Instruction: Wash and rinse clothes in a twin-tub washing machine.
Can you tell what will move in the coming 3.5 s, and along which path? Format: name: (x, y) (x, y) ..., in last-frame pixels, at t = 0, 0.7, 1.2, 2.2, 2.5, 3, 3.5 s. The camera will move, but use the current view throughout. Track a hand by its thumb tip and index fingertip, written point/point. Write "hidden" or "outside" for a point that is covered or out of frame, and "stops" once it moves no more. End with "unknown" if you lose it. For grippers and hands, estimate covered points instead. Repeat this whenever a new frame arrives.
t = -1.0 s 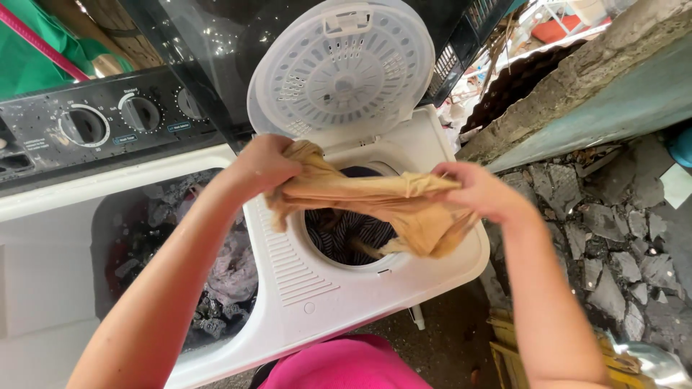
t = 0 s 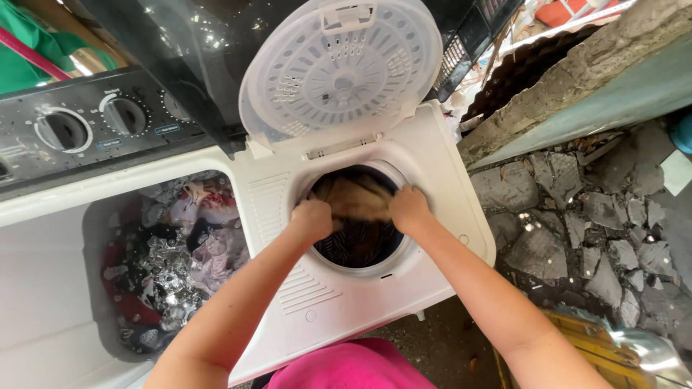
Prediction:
tan garment: (356, 203) (343, 220) stops
pale pink patterned garment: (217, 257) (217, 257) (221, 265) (150, 260) (135, 263) (155, 265) (161, 275)
left hand: (335, 216)/(326, 211) (172, 279)/(179, 262) (162, 311)/(170, 295) (118, 299)/(121, 275) (84, 304)/(85, 265) (112, 257)/(116, 252) (165, 251)/(169, 259)
right hand: (402, 214)/(399, 208) (228, 243)/(220, 241) (242, 294)/(233, 286) (127, 253)/(150, 259) (147, 254)/(121, 257) (151, 257)/(162, 251) (107, 293)/(118, 302)

